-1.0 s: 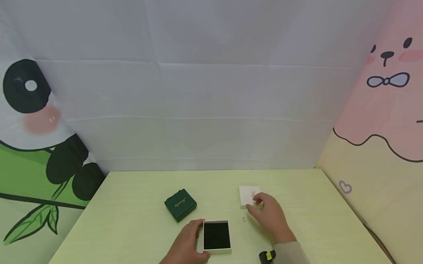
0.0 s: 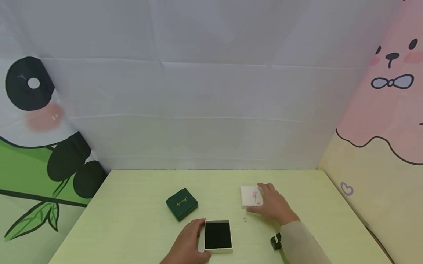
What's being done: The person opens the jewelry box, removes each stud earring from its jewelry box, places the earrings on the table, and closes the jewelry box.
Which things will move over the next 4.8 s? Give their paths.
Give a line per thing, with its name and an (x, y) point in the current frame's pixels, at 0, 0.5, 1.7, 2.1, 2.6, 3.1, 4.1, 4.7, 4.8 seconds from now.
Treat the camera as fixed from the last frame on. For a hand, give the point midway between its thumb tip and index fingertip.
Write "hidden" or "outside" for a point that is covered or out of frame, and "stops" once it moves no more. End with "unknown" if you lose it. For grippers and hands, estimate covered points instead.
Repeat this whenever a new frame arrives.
white box lid with pink flower print: (252, 196) (251, 195) (250, 196) (247, 195) (236, 203) (226, 218) (223, 224) (223, 230) (222, 230)
right hand: (246, 195) (243, 196) (241, 197) (238, 196) (226, 205) (218, 218) (213, 225) (213, 232) (212, 232)

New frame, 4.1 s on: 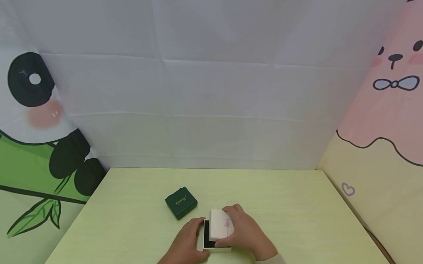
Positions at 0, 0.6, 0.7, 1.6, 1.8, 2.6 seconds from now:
white box lid with pink flower print: (222, 224) (222, 230) stops

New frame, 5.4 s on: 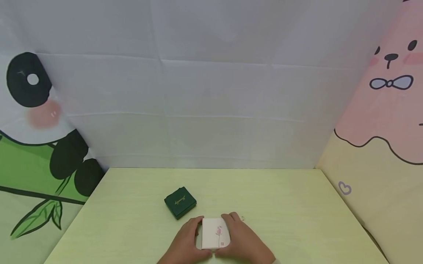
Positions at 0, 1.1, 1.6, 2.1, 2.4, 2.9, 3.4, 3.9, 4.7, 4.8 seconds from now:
white box lid with pink flower print: (215, 233) (224, 224) (239, 206) (243, 194) (243, 194) (240, 196) stops
left hand: (204, 233) (213, 223) (228, 205) (232, 194) (231, 193) (231, 196) (229, 197) (221, 196) (185, 190) (181, 191)
right hand: (211, 233) (218, 223) (234, 206) (238, 195) (237, 195) (236, 197) (235, 196) (230, 192) (199, 199) (197, 199)

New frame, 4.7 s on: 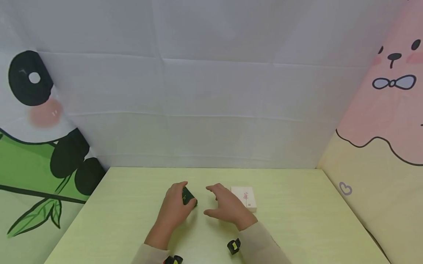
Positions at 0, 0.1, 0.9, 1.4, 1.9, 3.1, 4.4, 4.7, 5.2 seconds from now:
green box lid with gold lettering: (187, 197) (187, 197) (187, 197) (182, 200) (183, 204) (195, 217) (206, 233) stops
left hand: (186, 190) (182, 191) (170, 204) (171, 203) (173, 205) (187, 218) (196, 233) stops
right hand: (200, 199) (198, 199) (187, 199) (184, 202) (183, 201) (193, 217) (200, 232) stops

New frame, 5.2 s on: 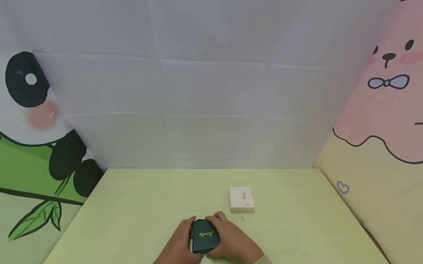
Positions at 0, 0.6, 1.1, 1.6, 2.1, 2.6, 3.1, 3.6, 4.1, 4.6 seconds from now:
green box lid with gold lettering: (206, 235) (206, 233) (207, 232) (206, 232) (206, 231) (209, 228) (210, 226) (211, 224) (212, 218) (212, 198)
green box base with black insert: hidden hidden hidden hidden hidden (204, 248) (203, 247) (204, 246) (207, 235) (207, 235)
right hand: (198, 234) (199, 234) (199, 234) (199, 233) (200, 232) (202, 229) (203, 226) (203, 223) (205, 217) (207, 198)

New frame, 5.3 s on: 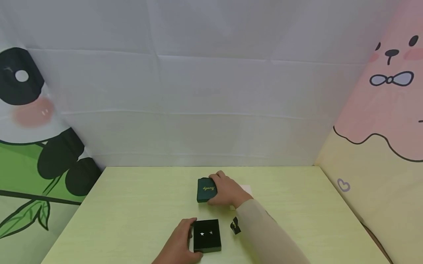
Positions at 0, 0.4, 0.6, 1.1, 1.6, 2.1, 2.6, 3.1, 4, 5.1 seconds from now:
right hand: (203, 188) (203, 188) (204, 190) (205, 193) (206, 194) (205, 192) (204, 201) (203, 218) (205, 229) (205, 233)

